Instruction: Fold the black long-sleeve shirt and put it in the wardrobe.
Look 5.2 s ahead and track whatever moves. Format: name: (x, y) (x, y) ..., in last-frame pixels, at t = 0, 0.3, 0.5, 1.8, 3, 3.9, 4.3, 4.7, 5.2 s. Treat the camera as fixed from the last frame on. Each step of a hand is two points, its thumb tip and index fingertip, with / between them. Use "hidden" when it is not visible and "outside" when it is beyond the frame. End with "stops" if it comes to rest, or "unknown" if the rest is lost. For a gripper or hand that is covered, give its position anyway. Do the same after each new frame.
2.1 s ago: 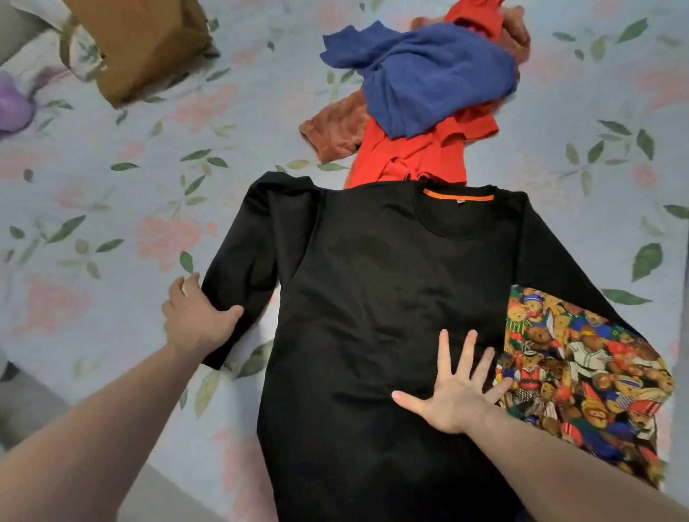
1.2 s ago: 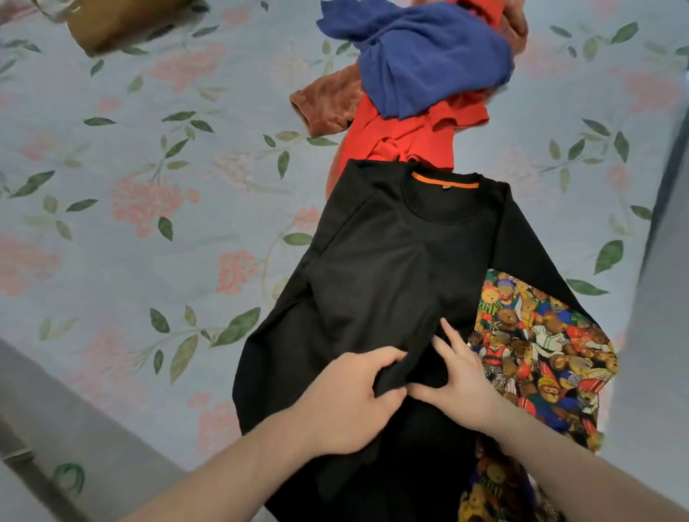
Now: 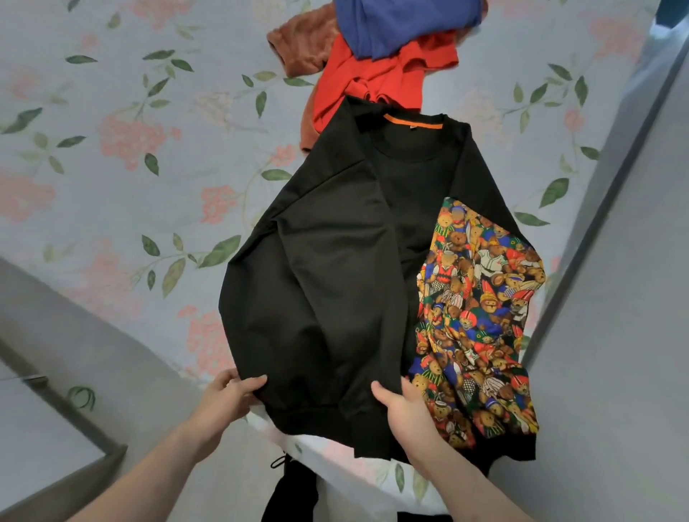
black long-sleeve shirt with bear-print sleeve: (377, 291) (379, 295) (380, 296) (380, 266) (385, 269) (384, 259) (385, 258) (386, 278) (375, 298)
left hand: (265, 384)/(256, 382) (246, 388)/(233, 411) (238, 389)/(219, 406) (346, 167)/(333, 148) (306, 233)/(331, 219) (378, 252)/(331, 201) (377, 252)/(329, 200) (375, 252)/(330, 198) (265, 334)/(255, 346)
right hand: (374, 386)/(367, 379) (345, 413)/(342, 404) (349, 396)/(356, 387) (459, 192)/(479, 171) (499, 242)/(477, 246) (409, 256)/(468, 212) (405, 248)/(466, 214) (409, 251)/(464, 212) (481, 348)/(513, 358)

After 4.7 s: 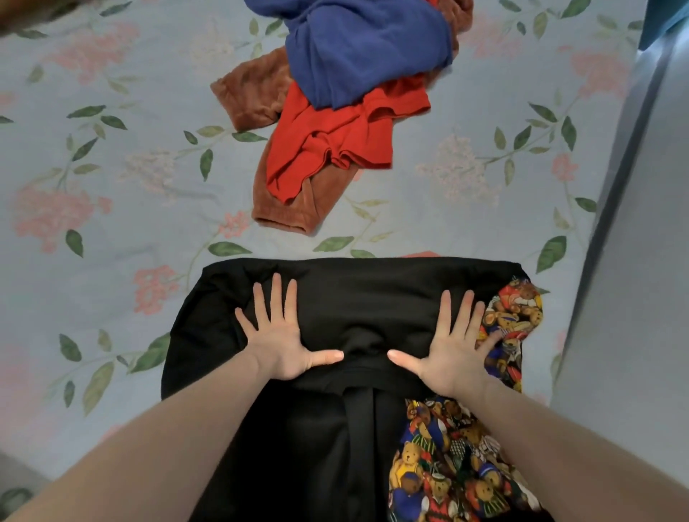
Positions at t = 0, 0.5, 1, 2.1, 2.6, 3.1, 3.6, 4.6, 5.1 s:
black long-sleeve shirt with bear-print sleeve: (361, 382) (348, 412) (342, 421) (366, 322) (371, 315) (376, 312) (369, 308) (372, 317) (301, 326)
left hand: (345, 351)/(289, 280) (204, 484)/(196, 492) (190, 518)/(205, 500) (207, 282)/(212, 284) (355, 293)/(341, 248) (384, 306)/(338, 241) (384, 305)/(340, 234) (360, 323)/(355, 284) (310, 277)/(317, 256)
right hand: (387, 345)/(450, 289) (485, 477)/(525, 480) outside/(478, 510) (548, 265)/(523, 285) (448, 306)/(460, 258) (446, 295)/(489, 258) (445, 289)/(492, 252) (512, 290)/(514, 287) (351, 271)/(367, 223)

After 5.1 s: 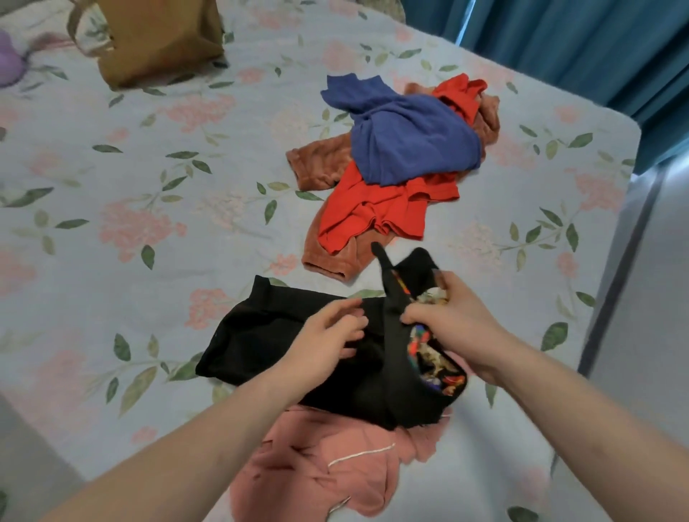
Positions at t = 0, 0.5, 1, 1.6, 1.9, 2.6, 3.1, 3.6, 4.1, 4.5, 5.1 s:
black long-sleeve shirt with bear-print sleeve: (350, 355) (304, 353) (294, 346) (293, 347) (294, 346) (301, 359) outside hidden hidden hidden hidden
left hand: (362, 317)/(368, 301) (265, 307)/(273, 311) (270, 321)/(266, 287) (277, 333)/(263, 299) (275, 339)/(264, 304) (266, 358)/(233, 308) outside unknown
right hand: (400, 317)/(414, 283) (292, 343)/(287, 294) (283, 345)/(308, 306) (292, 351)/(308, 314) (291, 347)/(308, 311) (331, 362)/(366, 336) outside/(345, 439) unknown

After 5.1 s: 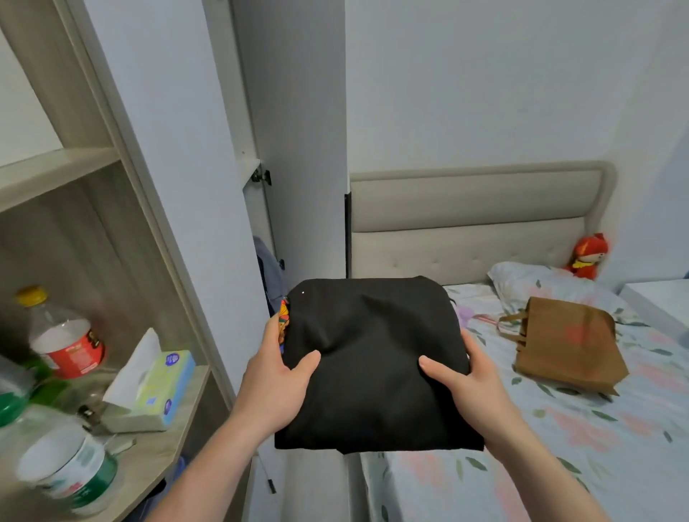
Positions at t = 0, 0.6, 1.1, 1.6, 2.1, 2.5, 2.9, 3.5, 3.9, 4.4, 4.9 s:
black long-sleeve shirt with bear-print sleeve: (375, 366) (333, 251) (340, 201) (312, 156) (283, 133) (266, 129) (248, 127) (229, 138) (218, 134) (217, 137) (218, 141)
left hand: (318, 345)/(289, 306) (292, 248)/(281, 231) (302, 201)/(299, 190) (276, 150)/(268, 130) (261, 117)/(253, 99) (243, 123)/(230, 101) (229, 124)/(209, 94) (226, 150)/(213, 143) (215, 156)/(194, 148) (214, 158)/(197, 145) (218, 158)/(200, 144)
right hand: (419, 357)/(436, 320) (370, 258)/(384, 237) (368, 217)/(378, 201) (333, 166)/(344, 160) (295, 144)/(303, 140) (275, 140)/(283, 130) (257, 140)/(262, 131) (238, 139)/(250, 127) (226, 141)/(242, 137) (223, 134)/(214, 129) (223, 144)/(214, 139)

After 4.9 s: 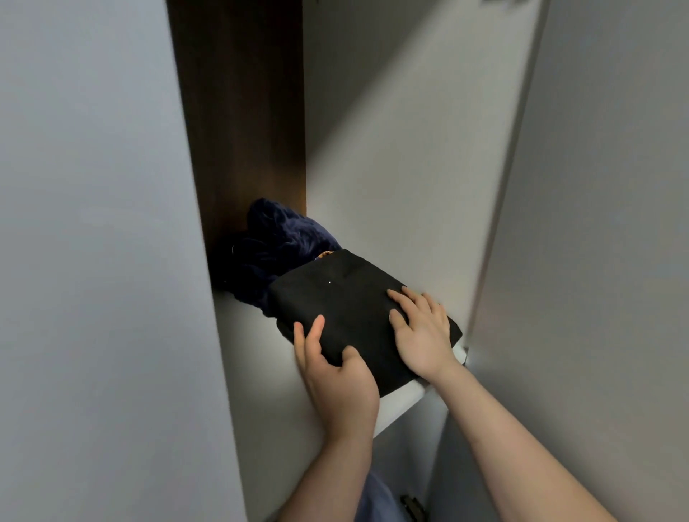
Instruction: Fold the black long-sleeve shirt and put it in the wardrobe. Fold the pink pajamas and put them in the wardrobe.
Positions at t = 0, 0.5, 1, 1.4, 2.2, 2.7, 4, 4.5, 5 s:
left hand: (344, 352)/(321, 313) (402, 418)/(404, 360) outside/(491, 505) outside unknown
right hand: (396, 308)/(390, 289) (466, 435)/(454, 398) outside unknown

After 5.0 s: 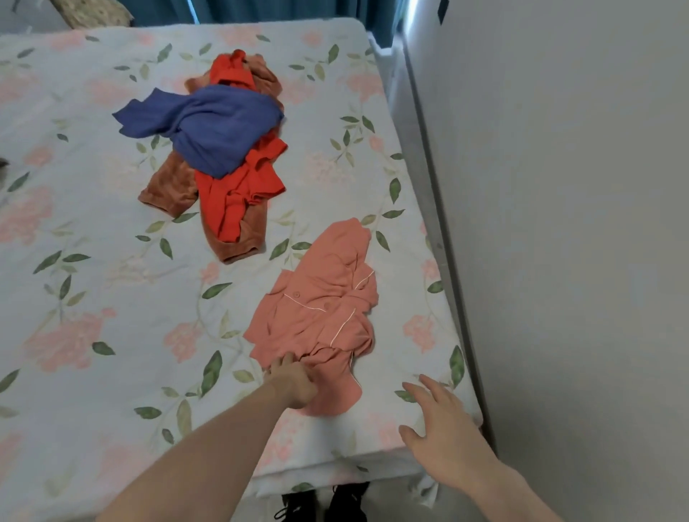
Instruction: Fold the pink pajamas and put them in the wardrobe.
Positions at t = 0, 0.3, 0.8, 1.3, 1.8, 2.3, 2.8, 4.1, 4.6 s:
pink pajama top with white piping: (318, 317) (316, 318) (262, 436) outside (209, 447) (151, 455) outside (253, 454) (198, 520)
left hand: (309, 383)/(314, 376) (306, 395)/(312, 390) (98, 487)/outside outside unknown
right hand: (402, 421)/(403, 376) (380, 460)/(381, 416) outside/(265, 470) unknown

